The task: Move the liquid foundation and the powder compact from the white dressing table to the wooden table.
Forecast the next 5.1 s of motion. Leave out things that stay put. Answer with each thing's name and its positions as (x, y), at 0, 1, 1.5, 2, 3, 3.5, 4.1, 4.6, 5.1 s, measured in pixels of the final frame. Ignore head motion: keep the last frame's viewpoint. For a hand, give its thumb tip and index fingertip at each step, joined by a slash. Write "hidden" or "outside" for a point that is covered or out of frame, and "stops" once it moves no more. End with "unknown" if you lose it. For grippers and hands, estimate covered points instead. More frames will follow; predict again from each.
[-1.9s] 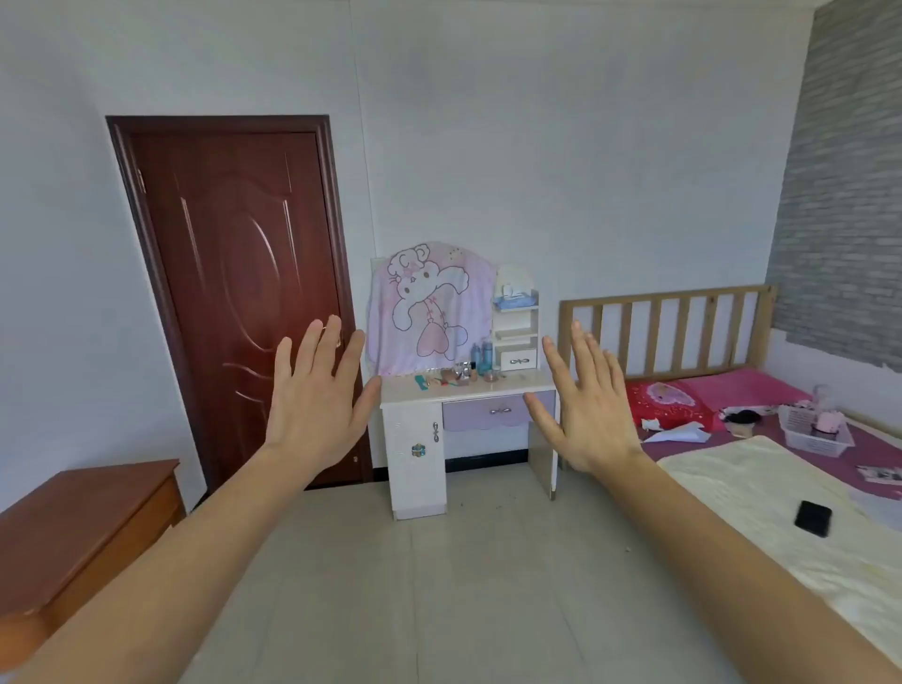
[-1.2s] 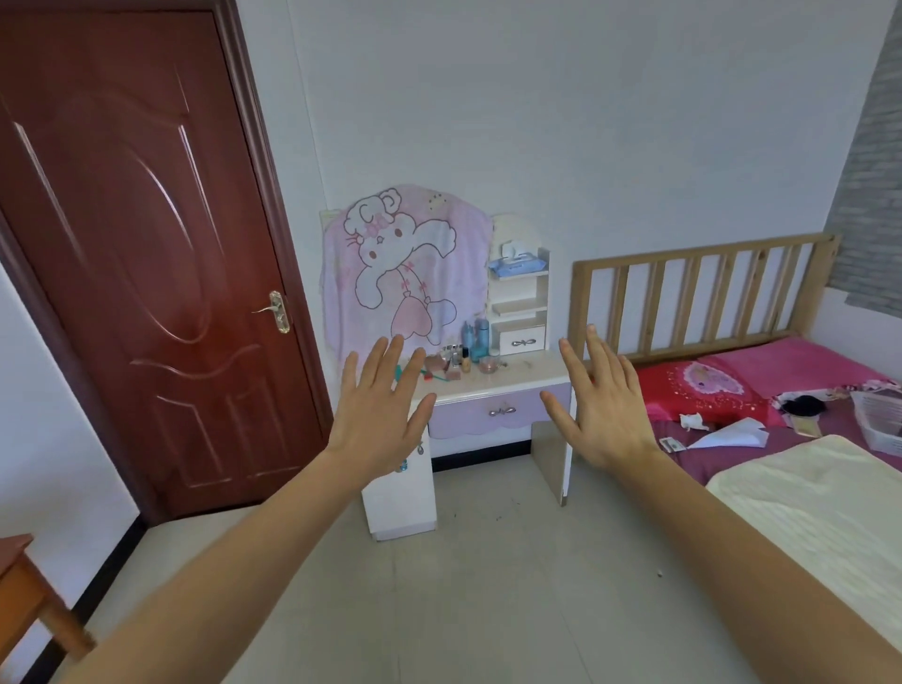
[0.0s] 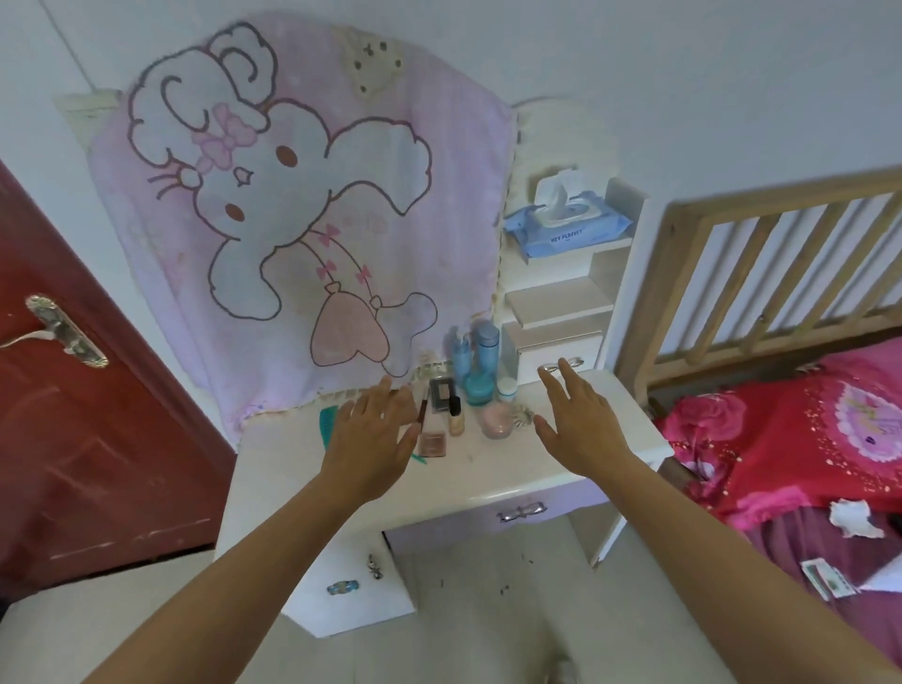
liquid foundation bottle with black cap: (455, 416) (455, 416) (423, 395) (254, 450) hidden hidden hidden hidden hidden
round pink powder compact: (496, 419) (496, 419) (475, 399) (351, 399) outside hidden hidden hidden hidden
left hand: (416, 425)/(408, 385) (468, 422)/(450, 405) (433, 390)/(424, 390) (279, 437)/(260, 436) unknown
right hand: (534, 413)/(545, 368) (499, 442)/(493, 412) (472, 416)/(473, 389) (356, 418)/(339, 387) outside unknown

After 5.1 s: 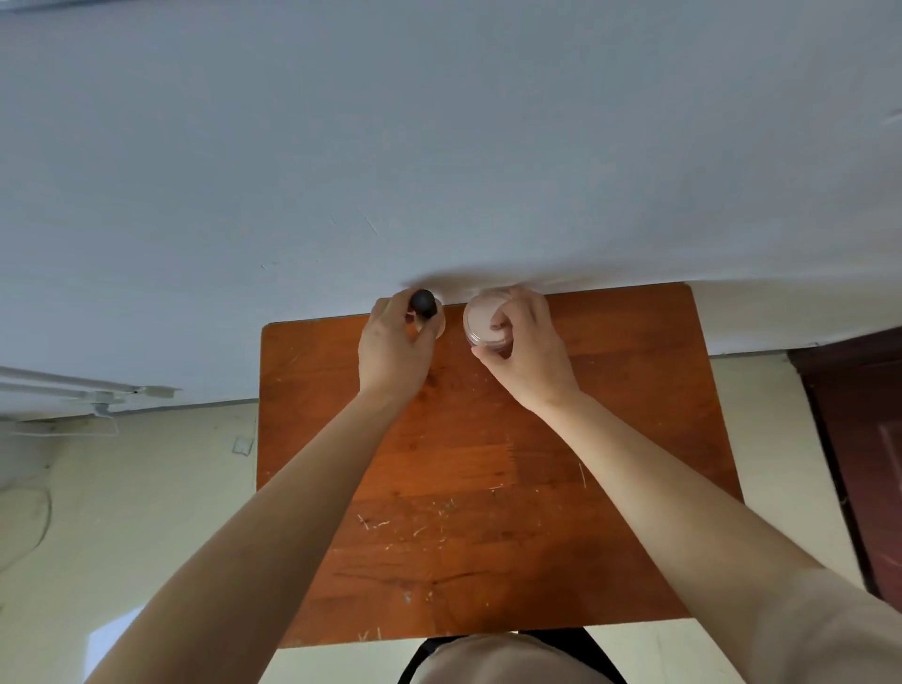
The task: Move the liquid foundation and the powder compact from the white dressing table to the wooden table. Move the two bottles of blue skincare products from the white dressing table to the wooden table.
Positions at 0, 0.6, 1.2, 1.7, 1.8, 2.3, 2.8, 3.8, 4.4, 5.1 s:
left hand: (436, 314)/(426, 301) (424, 310)/(393, 208) unknown
right hand: (478, 352)/(497, 327) (651, 262)/(716, 154) unknown

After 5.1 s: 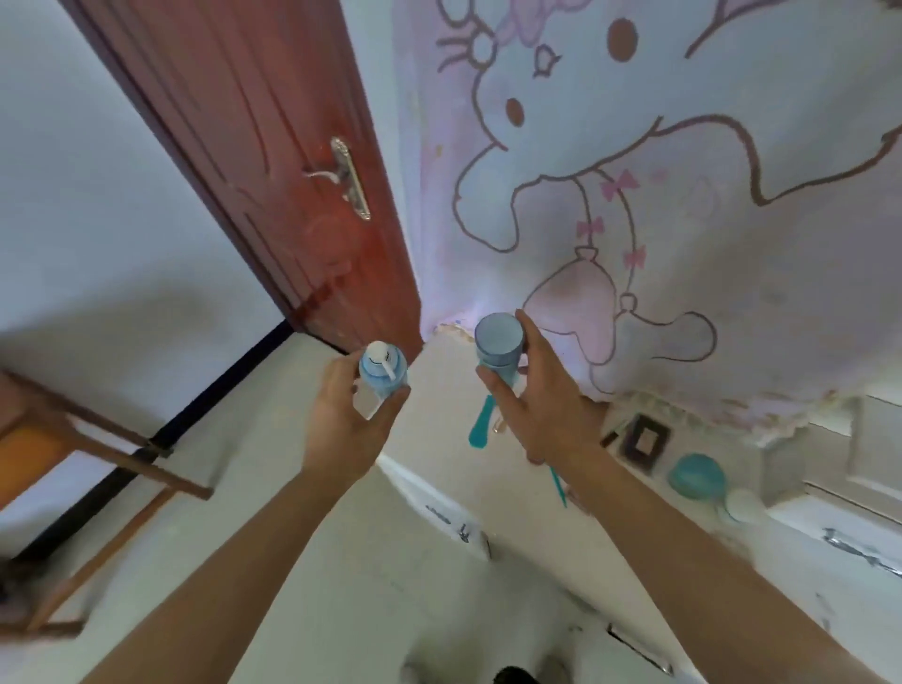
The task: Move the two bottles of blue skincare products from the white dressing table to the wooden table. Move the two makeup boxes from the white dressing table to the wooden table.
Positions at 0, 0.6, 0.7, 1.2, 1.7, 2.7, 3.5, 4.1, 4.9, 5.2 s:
blue pump bottle: (382, 369) outside outside outside outside outside outside stops
blue bottle with round cap: (499, 348) outside outside outside outside outside stops
left hand: (404, 393)/(374, 359) outside outside outside outside outside outside outside outside (177, 492)/(213, 429)
right hand: (482, 366)/(514, 314) outside outside outside outside outside outside outside outside/(6, 589) (241, 583)/(282, 590)

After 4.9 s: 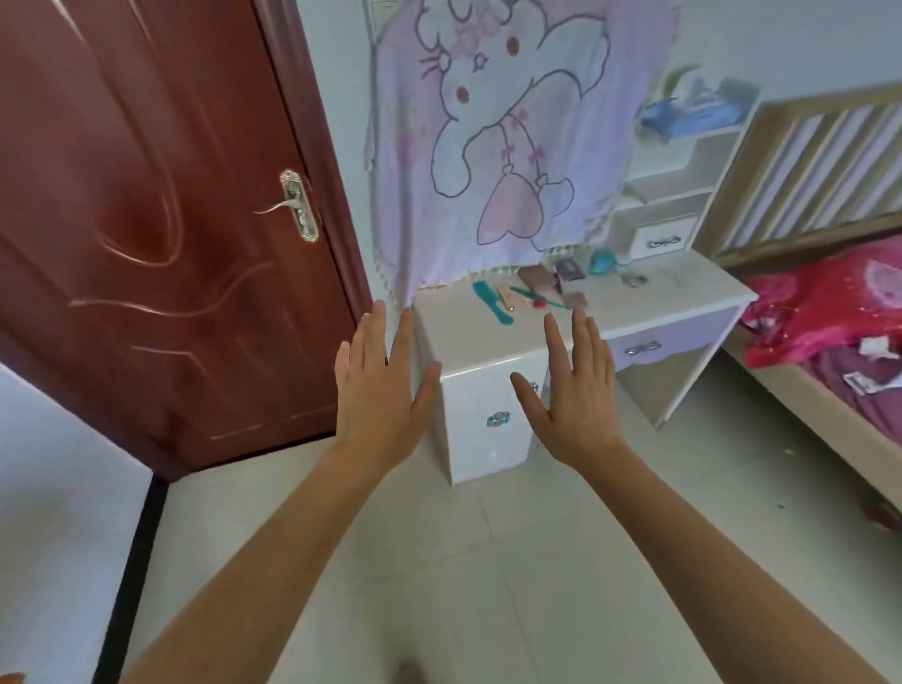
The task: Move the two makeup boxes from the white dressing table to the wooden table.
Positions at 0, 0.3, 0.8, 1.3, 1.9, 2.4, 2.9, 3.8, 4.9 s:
flat pinkish-brown makeup box: (537, 278) (537, 278) (537, 278) (537, 278) (537, 278) (535, 276) (516, 259) (365, 451) outside
black makeup box with clear lid: (568, 268) (568, 268) (568, 268) (568, 268) (568, 268) (572, 269) (555, 248) (373, 386) outside
left hand: (432, 363)/(405, 316) (515, 306)/(498, 269) (568, 236)/(557, 211) (564, 263)/(548, 255) (556, 281)/(547, 286) (549, 285)/(538, 275) (534, 273)/(515, 260) (404, 464)/(357, 455) outside
right hand: (520, 373)/(554, 319) (575, 326)/(605, 286) (618, 247)/(638, 218) (592, 251)/(589, 237) (575, 287)/(574, 279) (575, 281)/(572, 265) (560, 259)/(551, 249) (394, 412)/(365, 404) outside

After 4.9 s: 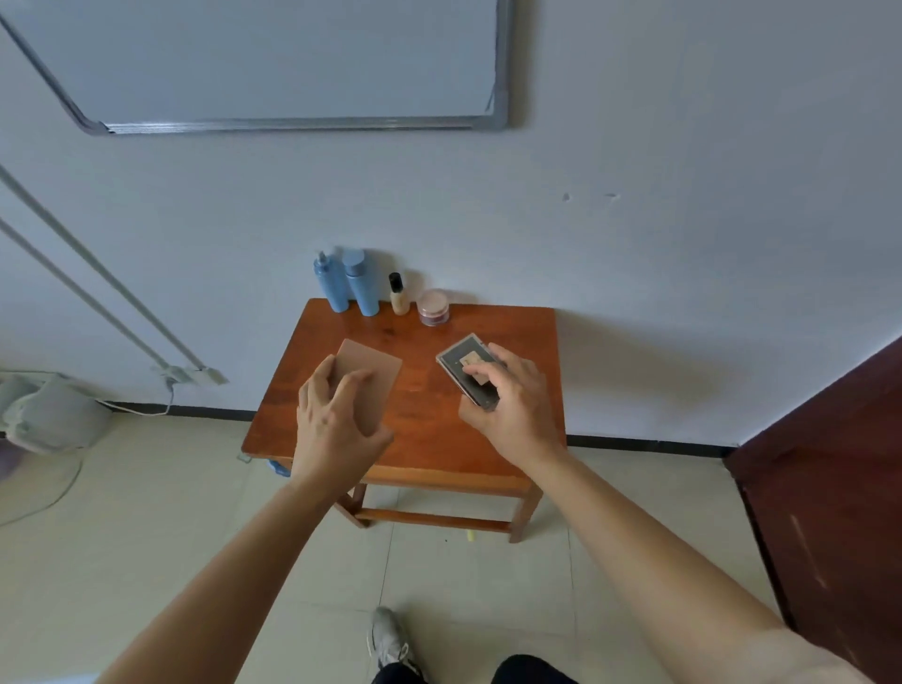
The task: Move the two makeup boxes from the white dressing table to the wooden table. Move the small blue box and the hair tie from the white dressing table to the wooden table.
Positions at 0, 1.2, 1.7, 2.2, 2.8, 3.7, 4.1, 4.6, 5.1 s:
flat pinkish-brown makeup box: (362, 384) (338, 327) (338, 336) stops
black makeup box with clear lid: (472, 369) (385, 324) (394, 326) stops
left hand: (387, 425)/(367, 371) (349, 335)/(345, 323) (341, 253)/(342, 231) (475, 218)/(492, 168) unknown
right hand: (463, 403)/(470, 371) (397, 341)/(385, 323) (413, 246)/(430, 234) (554, 284)/(619, 245) unknown

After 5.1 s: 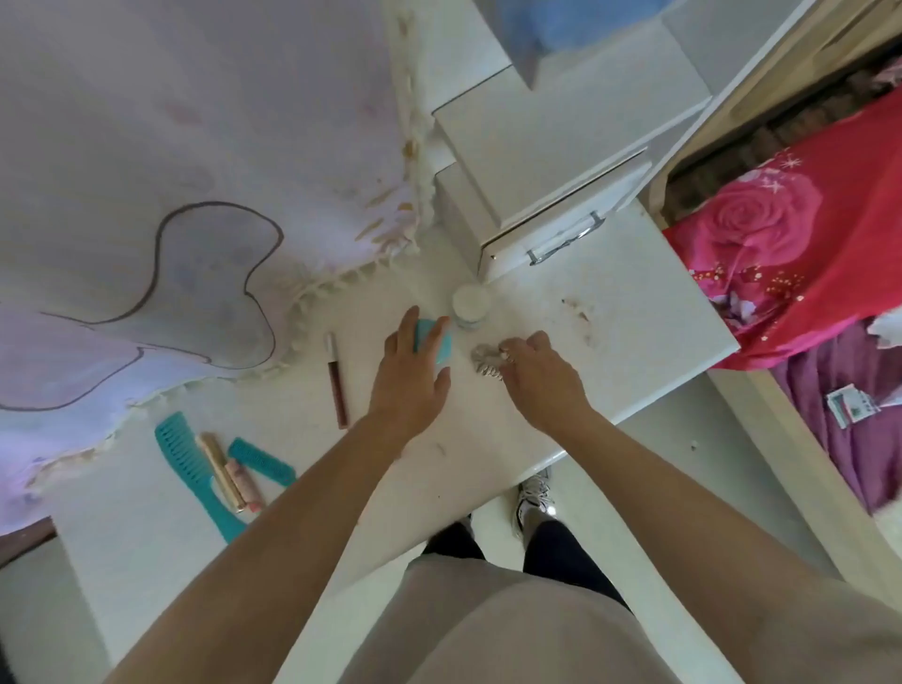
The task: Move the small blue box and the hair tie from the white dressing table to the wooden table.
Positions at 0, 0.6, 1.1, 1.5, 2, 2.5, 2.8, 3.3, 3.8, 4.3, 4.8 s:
small round turquoise box: (430, 340) (327, 388) outside hidden hidden hidden hidden outside outside outside hidden
cream scrunchie hair tie: (490, 361) (453, 333) outside hidden hidden hidden hidden outside outside outside hidden
left hand: (444, 368)/(443, 317) (358, 402)/(325, 347) outside unknown
right hand: (506, 366)/(508, 347) (462, 318)/(455, 311) outside unknown

